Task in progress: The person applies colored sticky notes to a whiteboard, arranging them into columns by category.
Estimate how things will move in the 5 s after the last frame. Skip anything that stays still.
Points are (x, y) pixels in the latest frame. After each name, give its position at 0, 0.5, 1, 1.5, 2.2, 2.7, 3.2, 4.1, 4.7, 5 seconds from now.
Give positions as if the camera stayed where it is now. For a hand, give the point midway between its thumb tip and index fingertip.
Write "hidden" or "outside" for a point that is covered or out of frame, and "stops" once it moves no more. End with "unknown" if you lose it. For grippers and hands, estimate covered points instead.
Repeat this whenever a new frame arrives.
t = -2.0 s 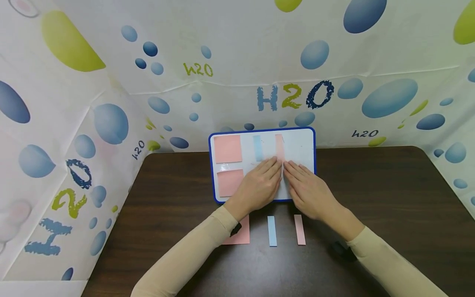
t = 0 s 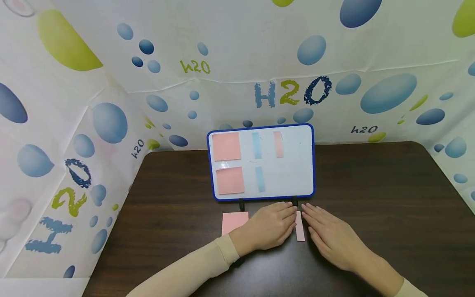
narrow pink sticky note: (300, 226) (300, 226) (300, 227) (300, 225) (301, 225) (301, 222) (301, 219) (302, 220) (301, 217) (300, 214)
left hand: (291, 220) (293, 227) (293, 230) (293, 228) (295, 226) (294, 224) (294, 220) (294, 221) (295, 216) (294, 213)
right hand: (299, 221) (299, 229) (298, 231) (300, 232) (300, 233) (301, 234) (297, 240) stops

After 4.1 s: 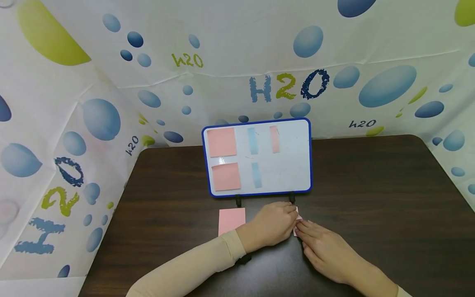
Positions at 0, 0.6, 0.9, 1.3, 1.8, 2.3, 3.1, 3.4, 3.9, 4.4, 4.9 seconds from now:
narrow pink sticky note: (298, 216) (297, 213) (296, 211) (295, 207) (292, 197) (287, 183) (282, 174) stops
left hand: (291, 217) (291, 212) (290, 209) (290, 206) (287, 197) (280, 181) (273, 169) (272, 167) (272, 168) (273, 169) (274, 172)

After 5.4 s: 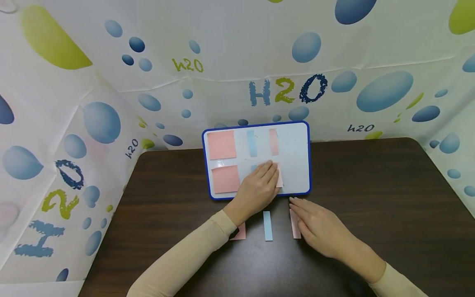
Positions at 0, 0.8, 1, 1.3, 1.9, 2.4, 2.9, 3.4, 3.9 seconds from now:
left hand: (274, 178) (272, 176) (271, 176) (270, 177) (271, 179) (271, 181) (272, 187) (272, 189) (272, 193)
right hand: (288, 211) (280, 186) (277, 183) stops

